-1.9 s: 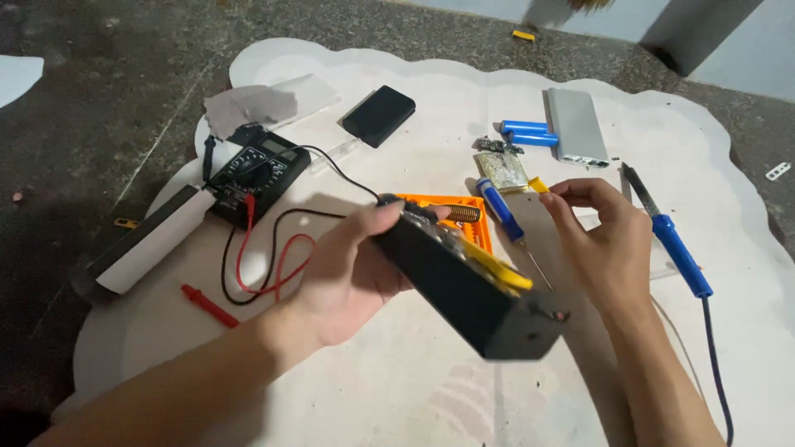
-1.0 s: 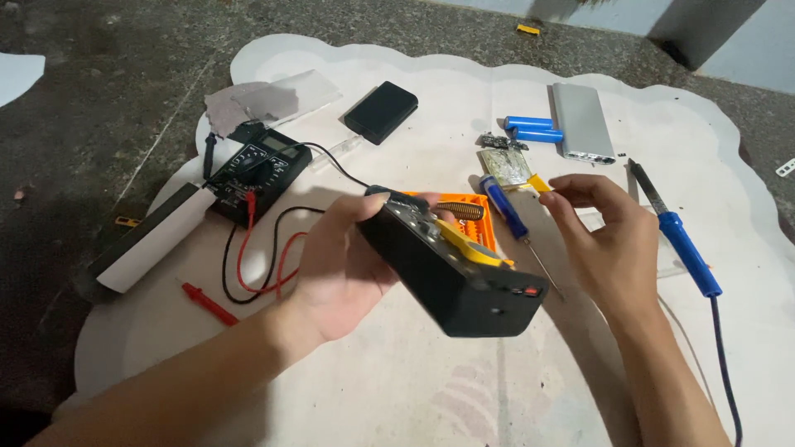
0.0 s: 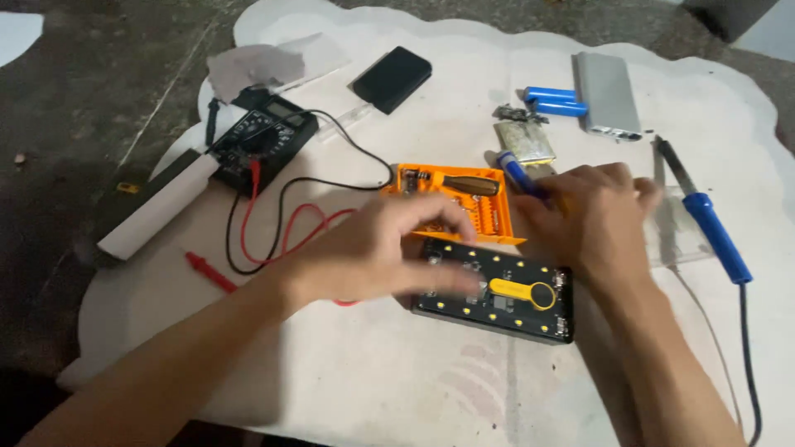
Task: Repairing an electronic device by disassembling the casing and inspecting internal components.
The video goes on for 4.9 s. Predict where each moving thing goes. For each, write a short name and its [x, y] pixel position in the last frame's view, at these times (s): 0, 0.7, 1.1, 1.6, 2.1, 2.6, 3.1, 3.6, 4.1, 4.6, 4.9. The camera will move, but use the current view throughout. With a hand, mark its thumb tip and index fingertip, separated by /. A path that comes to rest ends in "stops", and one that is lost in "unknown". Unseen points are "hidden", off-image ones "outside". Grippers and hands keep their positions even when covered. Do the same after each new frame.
black power bank with exposed circuit board: [492, 293] [486, 301] [485, 300] [477, 294] [483, 290] [480, 284] [483, 290] [476, 284] stops
blue-handled screwdriver: [524, 179] [514, 214] [502, 212] [486, 236] [485, 201] [476, 241] [486, 233] [471, 234] [476, 258] [498, 244] [478, 231]
left hand: [469, 289]/[471, 246] [438, 308]/[453, 295] [434, 302]/[443, 297] [430, 307]/[431, 303] [443, 294]/[430, 299] [442, 311]/[449, 302] [453, 311]/[418, 290] [449, 315]/[426, 283] [430, 315]/[438, 305] [442, 329]/[469, 282] [445, 310]/[430, 286]
right hand: [524, 201]/[535, 192] [486, 260]/[499, 232] [473, 256]/[493, 223] [438, 303]/[458, 254] [461, 257]/[451, 234] [445, 320]/[452, 237] [459, 283]/[430, 266] [440, 316]/[429, 257] [446, 303]/[446, 259] [450, 295]/[427, 245] [445, 302]/[447, 248]

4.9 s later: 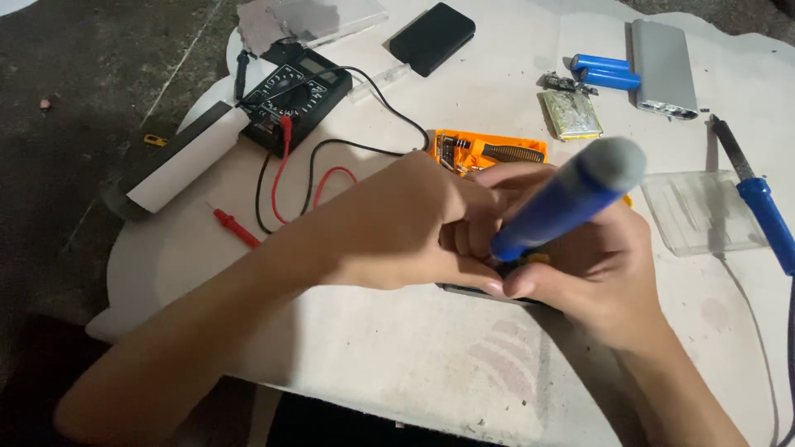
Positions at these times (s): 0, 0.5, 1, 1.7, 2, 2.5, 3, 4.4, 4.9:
black power bank with exposed circuit board: [514, 267] [526, 266] stops
blue-handled screwdriver: [556, 206] [540, 195] [451, 73] [468, 159] [420, 209] [389, 232] stops
left hand: [497, 291]/[483, 264] [504, 283]/[500, 267] [500, 164]/[486, 161] [426, 216]/[411, 225] [367, 248]/[348, 243] [335, 238]/[328, 235] [523, 305]/[544, 223] [513, 286]/[563, 230] [500, 275]/[517, 243]
right hand: [507, 282]/[508, 224] [540, 237]/[509, 216] [468, 282]/[465, 276] [608, 190]/[604, 195] [604, 212]/[601, 216] [615, 210]/[614, 226] [596, 321]/[576, 235] [603, 275]/[582, 251] [598, 284]/[576, 249]

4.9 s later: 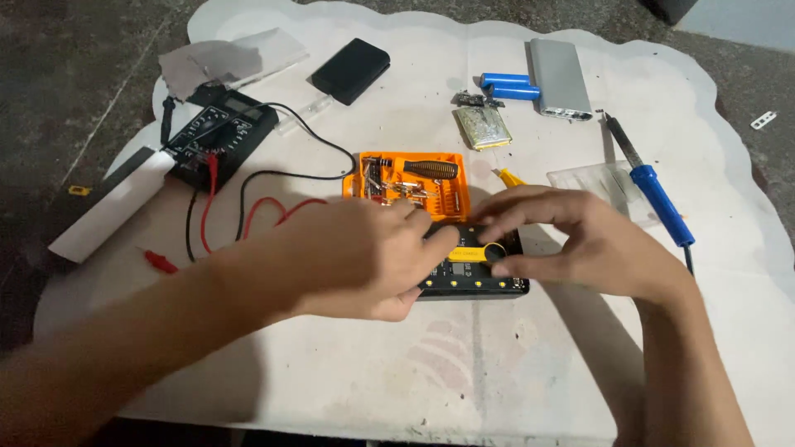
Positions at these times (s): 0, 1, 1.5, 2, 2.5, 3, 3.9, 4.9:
black power bank with exposed circuit board: [455, 263] [464, 259] [440, 255] [440, 256] [439, 257] [435, 256] [445, 264] [444, 270]
yellow plastic tab with ring: [477, 255] [485, 250] [490, 247] hidden hidden hidden [499, 245] hidden
left hand: [415, 279]/[424, 247] [499, 264]/[474, 245] [495, 260]/[475, 237] [496, 270]/[489, 229] [481, 255]/[491, 249] [509, 249]/[490, 241] [512, 257]/[494, 240] [495, 246]/[481, 245]
right hand: [496, 274]/[475, 245] [511, 251]/[503, 220] [515, 244]/[490, 230] [514, 246]/[501, 220] [516, 244]/[499, 216] [517, 243]/[500, 218] [517, 244]/[493, 221] [509, 249]/[488, 224]

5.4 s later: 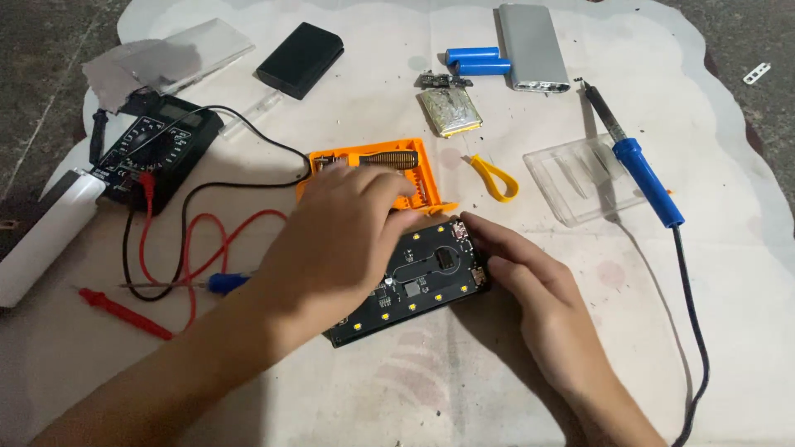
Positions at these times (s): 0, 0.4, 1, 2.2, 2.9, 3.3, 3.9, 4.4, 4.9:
yellow loop strap: [494, 178] [494, 178] [494, 178] [494, 178] [424, 154] [454, 155] [445, 164] [414, 153] [412, 149]
long dark cover with white paper: [45, 235] [45, 235] [45, 235] [45, 235] [45, 235] [30, 286] [285, 146] [350, 229] [355, 234]
left hand: [418, 213]/[410, 197] [480, 309]/[439, 233] [474, 297]/[428, 233] [444, 322]/[459, 223] [136, 171]/[135, 167] [72, 261]/[54, 205] [255, 149]/[185, 96] [374, 237]/[351, 169] [391, 248]/[367, 173]
right hand: [494, 266]/[463, 220] [482, 255]/[453, 223] [478, 251]/[454, 225] [521, 219]/[501, 204] [426, 145]/[418, 149] [453, 163]/[452, 166] [430, 155]/[411, 130] [451, 166]/[415, 149] [438, 159]/[403, 133]

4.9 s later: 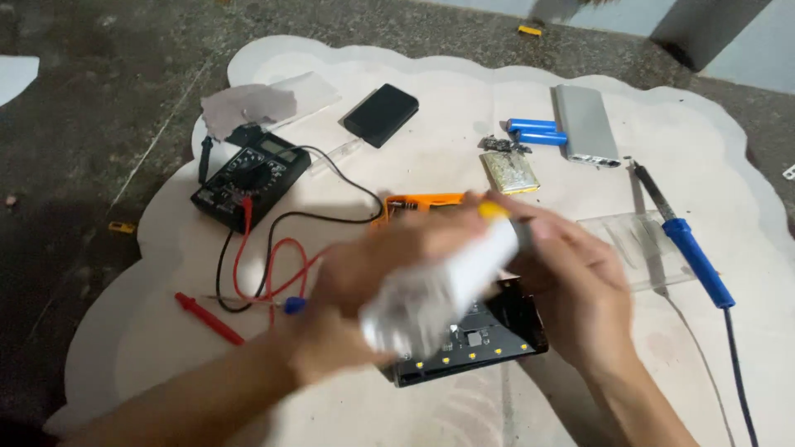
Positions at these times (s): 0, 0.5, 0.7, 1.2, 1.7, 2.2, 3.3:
yellow loop strap: [494, 211] [507, 229] [504, 223] [520, 221] [508, 249] [507, 262] [523, 241]
long dark cover with white paper: [445, 281] [410, 212] [392, 222] [370, 214] [388, 254] [394, 264] [370, 217]
left hand: [489, 300]/[482, 235] [462, 253]/[446, 205] [449, 240]/[425, 201] [420, 223]/[402, 176] [431, 274]/[418, 212] [442, 287]/[434, 229] [408, 243]/[394, 221]
right hand: [529, 226]/[492, 198] [527, 239]/[497, 195] [521, 234]/[496, 195] [537, 219]/[505, 197] [490, 264]/[488, 233] [470, 282]/[463, 282] [545, 229]/[502, 197]

